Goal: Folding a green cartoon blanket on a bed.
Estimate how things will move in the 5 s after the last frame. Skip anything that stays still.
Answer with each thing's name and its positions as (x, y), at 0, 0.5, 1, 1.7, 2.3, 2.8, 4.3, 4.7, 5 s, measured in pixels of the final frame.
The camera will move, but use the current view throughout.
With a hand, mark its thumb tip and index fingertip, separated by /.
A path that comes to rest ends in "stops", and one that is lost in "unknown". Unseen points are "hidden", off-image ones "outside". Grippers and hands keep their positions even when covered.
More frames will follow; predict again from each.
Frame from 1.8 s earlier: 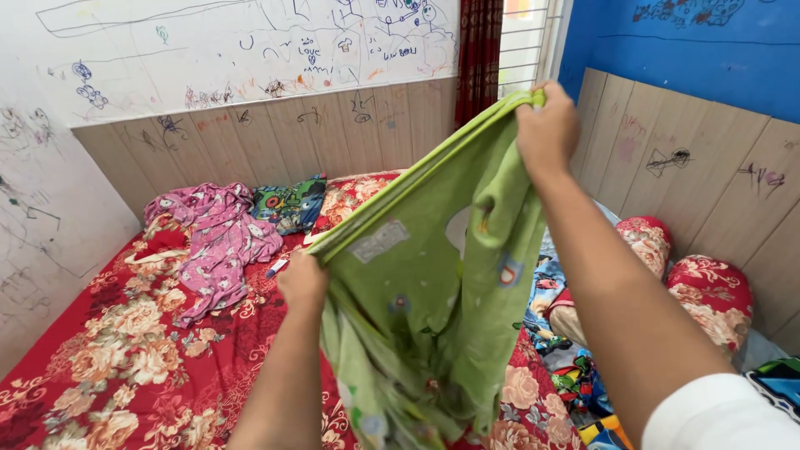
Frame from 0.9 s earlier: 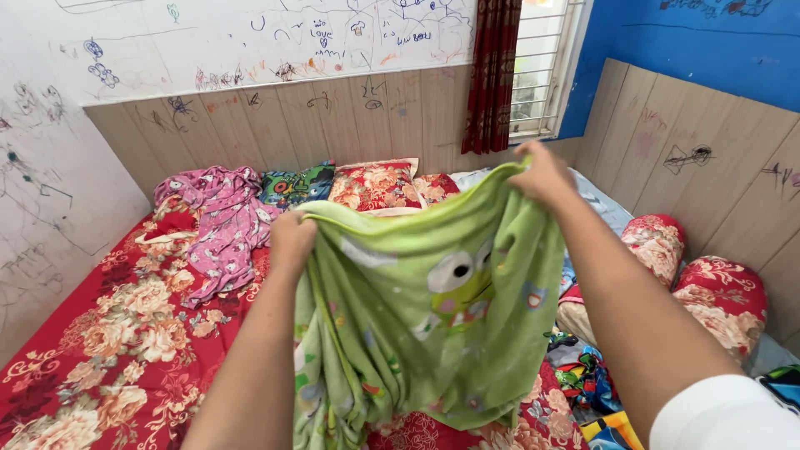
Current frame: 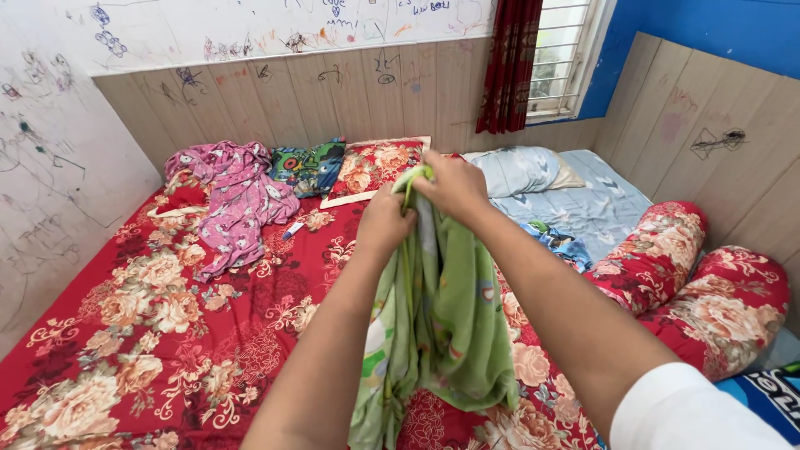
green cartoon blanket: (431, 306) (448, 268) (451, 264) (447, 292) (430, 314) (445, 295) (467, 273) (460, 269) (476, 275)
left hand: (413, 213)/(408, 204) (398, 250)/(388, 239) (356, 240)/(353, 231) (378, 203)/(377, 197) (416, 204)/(417, 195) (419, 219)/(412, 203) (438, 219)/(432, 193) (403, 203)/(384, 185) (444, 199)/(439, 182)
right hand: (415, 182)/(424, 167) (472, 107)/(481, 105) (552, 89)/(566, 88) (492, 170)/(491, 143) (423, 225)/(415, 162) (430, 179)/(438, 163) (499, 131)/(514, 122) (500, 135)/(517, 127) (497, 139)/(513, 132)

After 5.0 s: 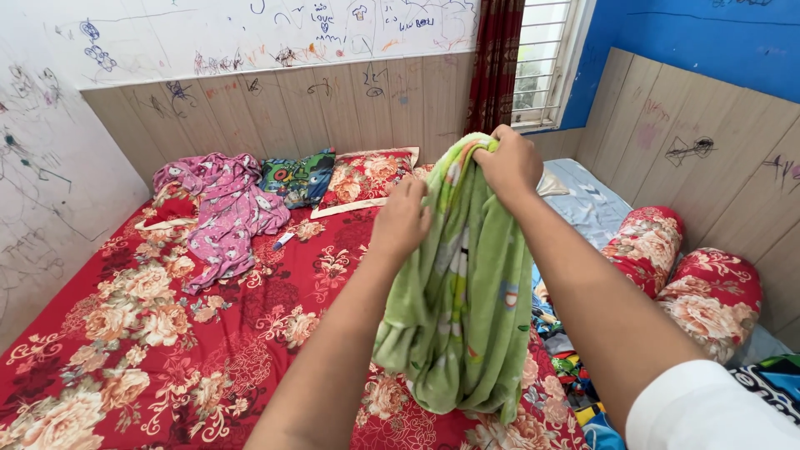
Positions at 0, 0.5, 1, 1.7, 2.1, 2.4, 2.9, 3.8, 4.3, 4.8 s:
green cartoon blanket: (460, 281) (460, 283) (453, 283) (449, 281) (445, 276) (443, 276) (458, 282) (455, 283) (450, 281) (450, 286)
left hand: (428, 208)/(422, 192) (455, 199)/(445, 188) (426, 228)/(422, 218) (406, 227)/(390, 227) (371, 252)/(364, 251) (342, 248)/(337, 242) (436, 239)/(441, 243) (420, 226)/(419, 200) (413, 232)/(423, 220) (420, 244)/(431, 246)
right hand: (477, 151)/(492, 144) (467, 150)/(481, 142) (469, 150)/(484, 142) (469, 149)/(484, 141) (481, 140)/(495, 135) (481, 139)/(496, 131) (478, 140)/(492, 135) (470, 145)/(480, 138) (471, 147)/(479, 139) (466, 154)/(469, 141)

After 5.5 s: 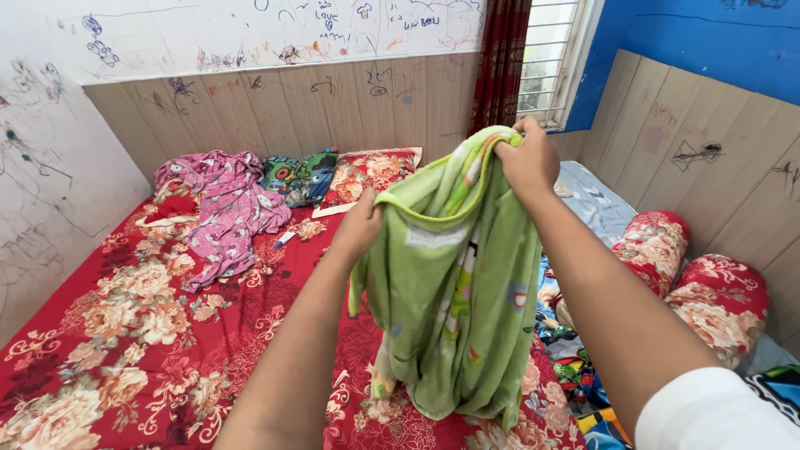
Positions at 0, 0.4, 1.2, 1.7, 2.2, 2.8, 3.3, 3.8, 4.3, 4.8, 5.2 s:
green cartoon blanket: (452, 278) (442, 300) (447, 294) (440, 309) (438, 315) (439, 311) (441, 315) (437, 319) (438, 327) (432, 332) (429, 325)
left hand: (381, 204)/(379, 200) (409, 190)/(410, 201) (400, 250)/(401, 241) (406, 202)/(420, 212) (408, 189)/(421, 192) (408, 196)/(411, 196) (405, 218)/(409, 198) (384, 191)/(381, 199) (444, 222)/(434, 220) (420, 231)/(431, 215) (412, 219)/(405, 202)
right hand: (497, 142)/(513, 134) (462, 190)/(464, 169) (463, 168)/(461, 161) (442, 179)/(447, 174) (415, 214)/(415, 191) (440, 183)/(443, 174) (459, 187)/(463, 175) (446, 203)/(452, 191) (447, 194)/(449, 189) (431, 232)/(416, 202) (419, 221)/(416, 211)

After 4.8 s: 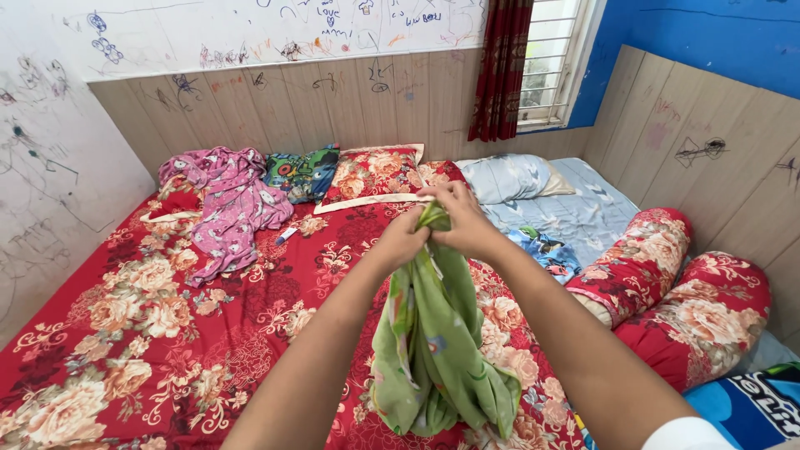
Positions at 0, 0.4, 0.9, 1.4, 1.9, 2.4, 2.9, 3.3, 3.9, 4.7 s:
green cartoon blanket: (438, 331) (435, 324) (435, 276) (426, 273) (431, 308) (432, 304) (472, 277) (454, 284) (453, 304) (448, 319)
left hand: (427, 229)/(437, 213) (418, 218)/(411, 200) (403, 227)/(393, 204) (350, 227)/(349, 213) (402, 214)/(408, 205) (430, 216)/(419, 179) (395, 325)/(398, 311) (358, 254)/(367, 242) (344, 289)/(347, 293) (440, 210)/(449, 203)
right hand: (437, 230)/(422, 200) (426, 220)/(422, 209) (438, 130)/(435, 124) (509, 126)/(507, 116) (427, 189)/(422, 177) (452, 192)/(435, 178) (539, 115)/(531, 96) (534, 142)/(520, 126) (523, 160)/(515, 152) (458, 196)/(443, 186)

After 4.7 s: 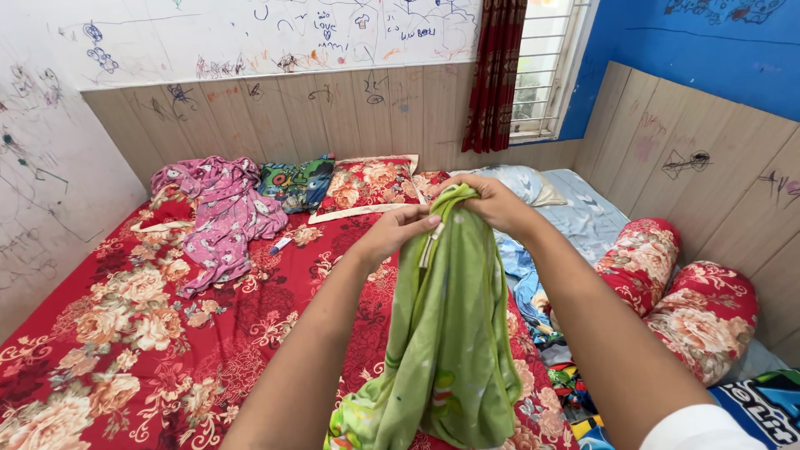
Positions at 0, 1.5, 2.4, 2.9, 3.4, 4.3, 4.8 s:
green cartoon blanket: (444, 325) (442, 276) (453, 299) (471, 301) (461, 296) (465, 281) (449, 271)
left hand: (435, 218)/(443, 211) (332, 256)/(330, 246) (412, 273)/(407, 258) (441, 287)/(453, 276) (424, 263)/(413, 250) (438, 321)/(424, 309) (378, 272)/(369, 258)
right hand: (452, 204)/(437, 194) (536, 125)/(537, 112) (475, 149)/(470, 138) (504, 143)/(500, 133) (477, 145)/(473, 136) (494, 116)/(489, 103) (514, 102)/(511, 86)

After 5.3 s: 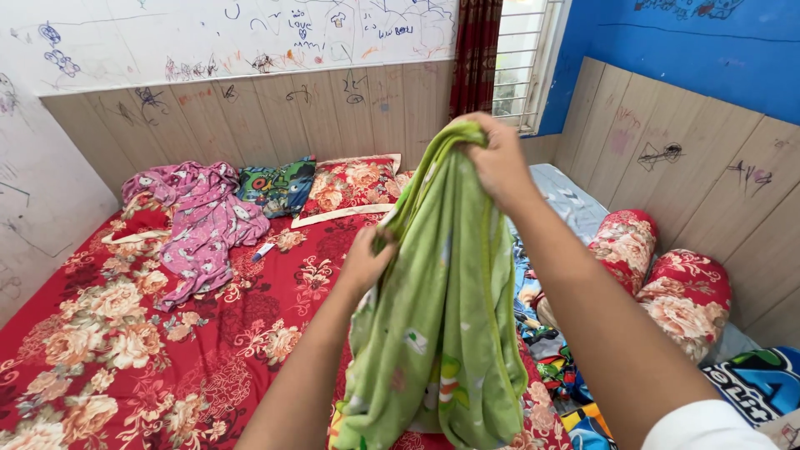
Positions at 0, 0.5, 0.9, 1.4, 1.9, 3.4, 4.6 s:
green cartoon blanket: (440, 300) (435, 307) (407, 290) (384, 281) (370, 292) (346, 284) (320, 287)
left hand: (394, 248)/(387, 239) (437, 178)/(439, 174) (384, 129)/(384, 125) (315, 112)/(316, 108) (246, 141)/(243, 136) (140, 163)/(141, 161) (49, 219)/(44, 216)
right hand: (458, 143)/(451, 131) (434, 173)/(433, 157) (411, 249)/(410, 225) (395, 249)/(409, 206) (424, 258)/(432, 242) (448, 224)/(451, 208) (474, 193)/(474, 169)

